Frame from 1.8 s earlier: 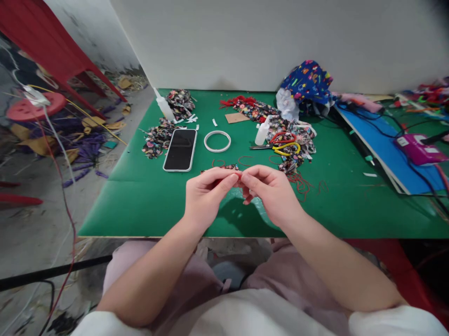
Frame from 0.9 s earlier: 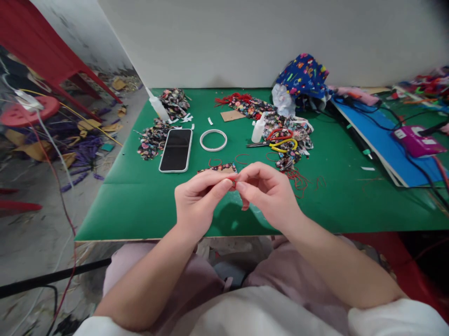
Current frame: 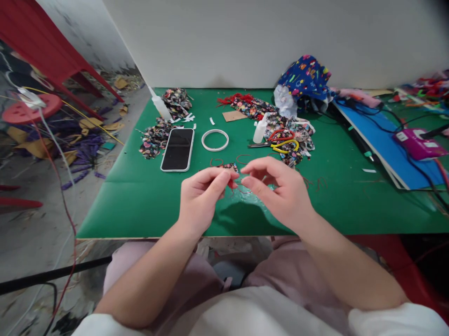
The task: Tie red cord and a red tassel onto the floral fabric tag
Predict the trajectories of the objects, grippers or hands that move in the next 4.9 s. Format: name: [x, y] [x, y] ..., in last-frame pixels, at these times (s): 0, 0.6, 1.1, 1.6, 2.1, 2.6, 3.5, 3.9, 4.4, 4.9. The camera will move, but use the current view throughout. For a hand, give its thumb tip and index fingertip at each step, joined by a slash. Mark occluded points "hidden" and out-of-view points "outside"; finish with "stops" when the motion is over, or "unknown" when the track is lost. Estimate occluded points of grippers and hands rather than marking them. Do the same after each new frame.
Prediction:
red tassel with cord: [232, 184] [239, 189] [245, 188] [233, 180] [232, 179] [231, 179] [231, 181] [233, 179] [232, 174] [235, 177]
left hand: [228, 172]/[234, 176] [237, 179]/[242, 186] [247, 185]/[249, 187] [231, 172]/[233, 172] [229, 169]/[233, 171] [229, 168]/[231, 169] [228, 170]/[231, 173] [230, 172]/[231, 174] [227, 173]/[231, 168] [231, 172]/[229, 172]
right hand: [240, 184]/[239, 183] [244, 181]/[235, 180] [246, 176]/[245, 177] [230, 188]/[238, 197] [232, 193]/[245, 209] [229, 186]/[228, 192] [232, 188]/[238, 207] [233, 181]/[233, 187] [235, 178]/[231, 178] [239, 175]/[236, 176]

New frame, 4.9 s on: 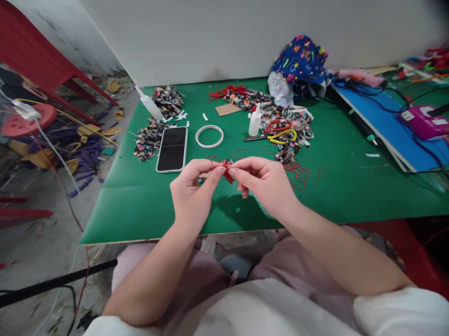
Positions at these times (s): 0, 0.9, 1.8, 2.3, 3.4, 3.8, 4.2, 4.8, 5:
red tassel with cord: [227, 174] [231, 173] [230, 181] [231, 174] [233, 174] [232, 174] [234, 175] [236, 179] [237, 180]
left hand: [223, 168]/[221, 168] [224, 168]/[222, 164] [223, 175]/[226, 173] [225, 172]/[228, 170] [229, 173]/[228, 169] [228, 174]/[230, 171] [227, 179]/[233, 170] [227, 175]/[232, 174] [227, 173]/[231, 176]
right hand: [231, 171]/[228, 172] [235, 167]/[235, 172] [234, 176]/[236, 180] [233, 171]/[230, 173] [236, 166]/[233, 171] [237, 165]/[235, 171] [238, 166]/[237, 172] stops

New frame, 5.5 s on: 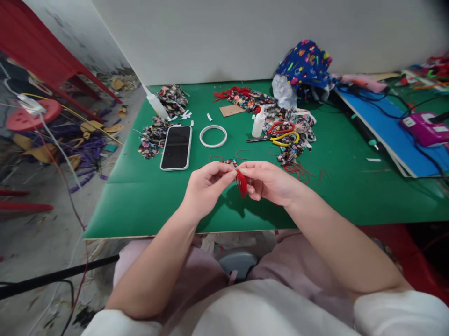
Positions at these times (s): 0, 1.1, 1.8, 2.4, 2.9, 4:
red tassel with cord: [242, 183] [242, 187] [238, 190] [234, 194] [235, 185] [246, 173]
left hand: [236, 174]/[236, 174] [224, 184]/[234, 178] [217, 190]/[234, 187] [212, 185]/[231, 181] [217, 171]/[223, 164] [248, 181]/[249, 173]
right hand: [239, 170]/[240, 177] [243, 170]/[243, 181] [257, 189]/[240, 191] [256, 186]/[238, 191] [250, 171]/[247, 174] [250, 158]/[251, 169]

